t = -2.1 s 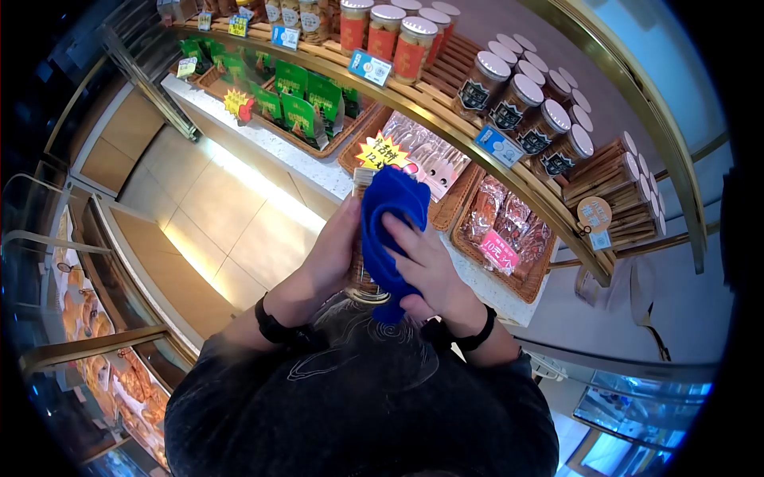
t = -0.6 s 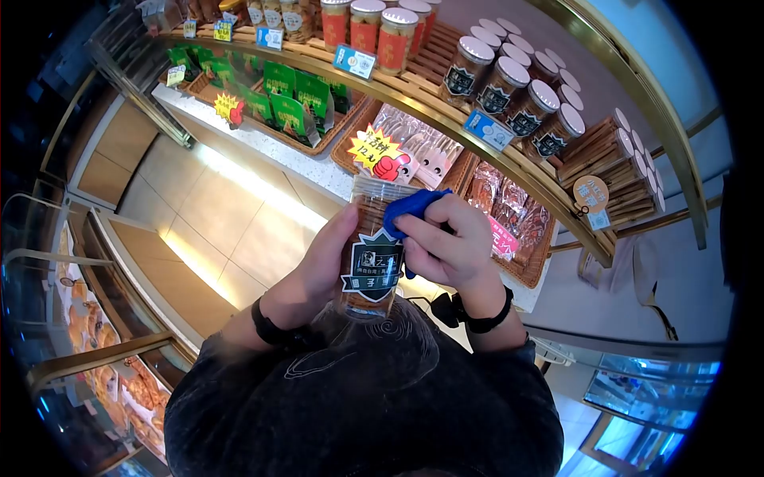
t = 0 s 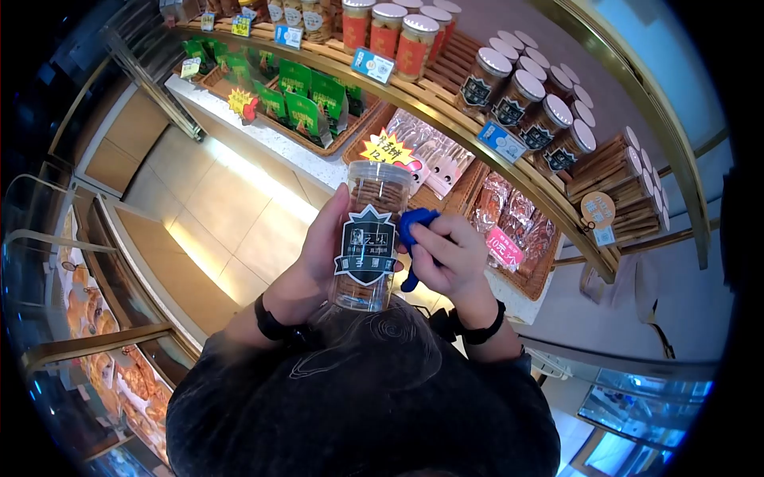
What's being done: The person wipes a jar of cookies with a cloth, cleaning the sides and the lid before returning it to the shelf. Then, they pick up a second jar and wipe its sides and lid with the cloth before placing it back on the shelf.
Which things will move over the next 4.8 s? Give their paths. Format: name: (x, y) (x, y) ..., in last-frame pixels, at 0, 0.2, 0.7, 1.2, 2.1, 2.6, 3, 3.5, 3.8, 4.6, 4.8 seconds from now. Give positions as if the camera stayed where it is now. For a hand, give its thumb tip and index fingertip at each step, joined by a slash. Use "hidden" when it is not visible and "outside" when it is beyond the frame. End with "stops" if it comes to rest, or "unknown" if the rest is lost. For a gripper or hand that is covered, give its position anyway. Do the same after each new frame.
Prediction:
clear cookie jar with white lid: (371, 236) (379, 232) (376, 212) (356, 216) (368, 222) (380, 231) (393, 252) (420, 260) (468, 277) (516, 270) (521, 265)
blue cloth: (414, 233) (405, 253) (384, 266) (397, 261) (401, 276) (395, 282) (427, 237) (444, 265) (498, 273) (528, 310) (524, 303)
left hand: (340, 182)/(397, 198) (344, 178)/(401, 195) (362, 177)/(382, 172) (316, 173)/(373, 177) (332, 183)/(392, 186) (349, 200)/(400, 195) (385, 215)/(419, 214) (421, 223)/(444, 217) (477, 249)/(486, 239) (521, 241)/(531, 249) (532, 255)/(530, 233)
right hand: (413, 244)/(409, 226) (403, 270)/(397, 255) (380, 291)/(366, 277) (397, 270)/(390, 252) (402, 293)/(392, 285) (387, 306)/(381, 290) (422, 251)/(421, 230) (441, 277)/(439, 264) (487, 289)/(494, 278) (510, 334)/(516, 325) (511, 323)/(518, 311)

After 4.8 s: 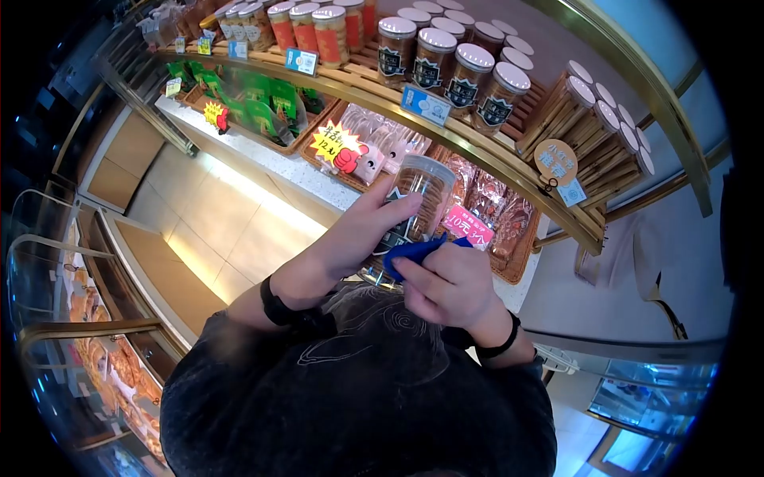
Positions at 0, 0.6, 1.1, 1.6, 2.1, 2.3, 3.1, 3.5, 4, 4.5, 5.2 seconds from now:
clear cookie jar with white lid: (414, 212) (403, 226) (385, 203) (407, 232) (406, 254) (415, 247) (414, 265) (408, 255) (420, 240) (387, 178) (318, 137)
blue cloth: (415, 254) (506, 225) (492, 213) (437, 243) (451, 240) (434, 249) (441, 254) (453, 223) (437, 251) (371, 230) (333, 144)
left hand: (415, 194)/(430, 178) (375, 200)/(431, 187) (346, 160)/(419, 170) (389, 171)/(429, 178) (414, 195)/(444, 195) (419, 199)/(439, 187) (408, 205)/(429, 187) (401, 200)/(425, 185) (413, 184)/(439, 174) (371, 125)/(404, 129) (313, 124)/(327, 96)
right hand: (408, 282)/(399, 261) (545, 190)/(505, 161) (531, 210)/(477, 165) (421, 270)/(417, 244) (437, 270)/(432, 240) (425, 290)/(409, 266) (436, 278)/(426, 258) (443, 243)/(439, 217) (430, 286)/(418, 260) (362, 272)/(339, 237) (324, 152)/(355, 110)

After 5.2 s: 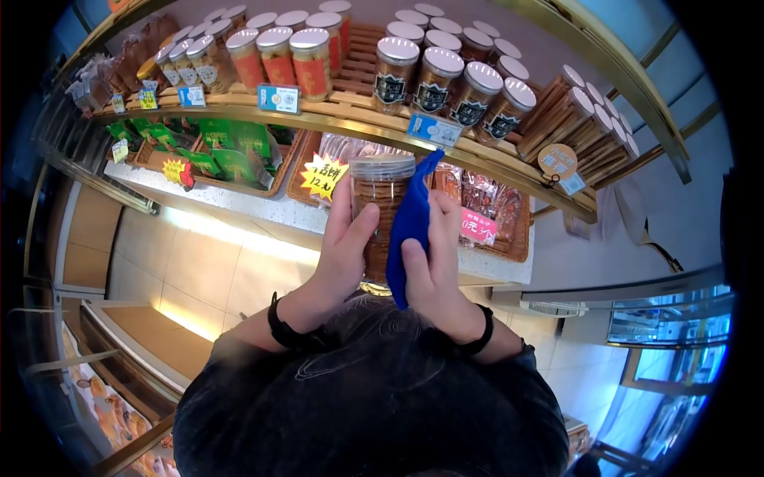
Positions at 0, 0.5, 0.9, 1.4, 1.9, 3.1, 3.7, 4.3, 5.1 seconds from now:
clear cookie jar with white lid: (381, 215) (379, 203) (384, 209) (363, 220) (373, 225) (332, 179) (390, 250) (400, 278) (412, 312)
blue cloth: (411, 227) (401, 244) (408, 230) (410, 240) (396, 260) (384, 236) (516, 227) (408, 271) (445, 275)
left hand: (381, 207)/(365, 157) (394, 225)/(350, 154) (404, 235)/(370, 166) (337, 181)/(379, 172) (355, 172)/(400, 178) (281, 149)/(342, 143) (386, 303)/(399, 205) (408, 320)/(426, 232) (406, 337)/(437, 269)
right hand: (402, 237)/(424, 182) (423, 185)/(389, 181) (431, 168)/(393, 164) (430, 183)/(398, 183) (386, 296)/(374, 260) (380, 242)/(388, 224) (549, 197)/(535, 158) (413, 315)/(402, 267) (443, 280)/(435, 252)

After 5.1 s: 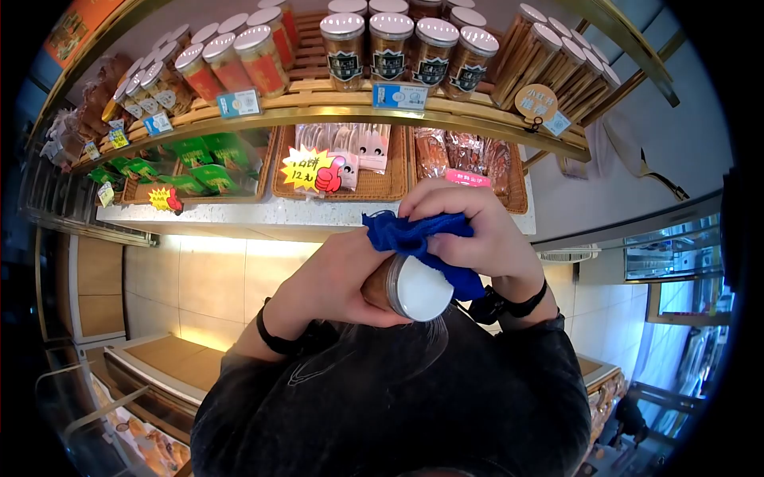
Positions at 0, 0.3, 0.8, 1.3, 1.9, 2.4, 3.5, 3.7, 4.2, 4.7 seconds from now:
clear cookie jar with white lid: (403, 287) (402, 289) (404, 278) (409, 270) (417, 272) (419, 287) (404, 296) (405, 305) (409, 298) (405, 288)
blue cloth: (427, 242) (428, 245) (435, 253) (446, 247) (460, 236) (460, 253) (442, 268) (442, 279) (442, 273) (450, 258)
left hand: (404, 315)/(420, 238) (405, 323)/(424, 240) (400, 319)/(413, 236) (411, 314)/(419, 229) (413, 313)/(428, 232) (414, 321)/(434, 245) (404, 322)/(421, 252) (403, 332)/(423, 262) (403, 330)/(430, 257) unknown
right hand: (427, 248)/(411, 220) (428, 246)/(410, 223) (424, 242)/(397, 225) (428, 229)/(399, 214) (469, 202)/(434, 202) (448, 266)/(458, 246) (431, 262)/(417, 232) (432, 274)/(419, 248) (435, 260)/(439, 246) (438, 243)/(436, 231)

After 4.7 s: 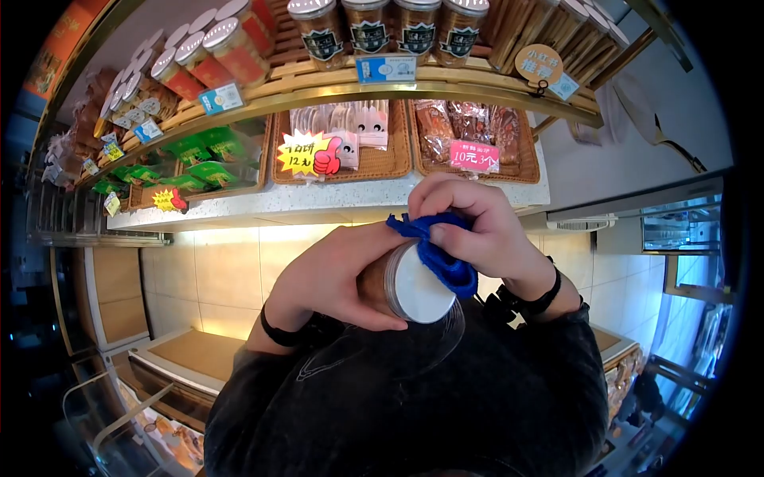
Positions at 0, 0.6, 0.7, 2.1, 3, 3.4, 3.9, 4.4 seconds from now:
clear cookie jar with white lid: (396, 283) (392, 271) (386, 258) hidden (296, 266) (227, 261) (262, 291) (301, 270)
blue cloth: (442, 252) (431, 249) (415, 245) (258, 288) (335, 283) (296, 300) (320, 318) (373, 297)
right hand: (428, 235)/(424, 221) (420, 256)/(416, 210) (408, 257)/(405, 205) (310, 363)/(233, 291) (346, 212)/(307, 202) (299, 282)/(303, 235) (316, 328)/(303, 322) (381, 298)/(411, 251)

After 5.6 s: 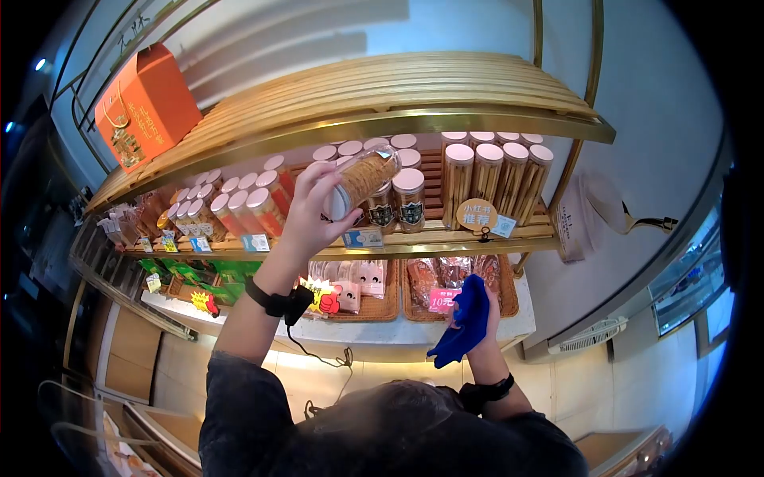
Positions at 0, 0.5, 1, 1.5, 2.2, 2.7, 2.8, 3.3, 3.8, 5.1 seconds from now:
clear cookie jar with white lid: (361, 181) (365, 161) (365, 159) (369, 160) hidden hidden hidden hidden (370, 166) (370, 166)
blue cloth: (464, 322) (455, 323) (439, 332) (429, 331) stops
left hand: (357, 209)/(341, 173) (363, 178)/(353, 144) (369, 153)/(365, 136) (375, 154)/(374, 132) (383, 170)/(388, 145) (386, 162)/(386, 155) (386, 161)/(386, 154) (387, 161)/(389, 149) (360, 165)/(362, 151) (356, 166)/(350, 131)
right hand: (487, 282)/(467, 282) (476, 283)/(452, 286) (460, 294)/(437, 295) (454, 295)/(431, 294) (452, 296)/(430, 295) (451, 296)/(429, 296) (452, 297)/(429, 297) (458, 295)/(438, 294) stops

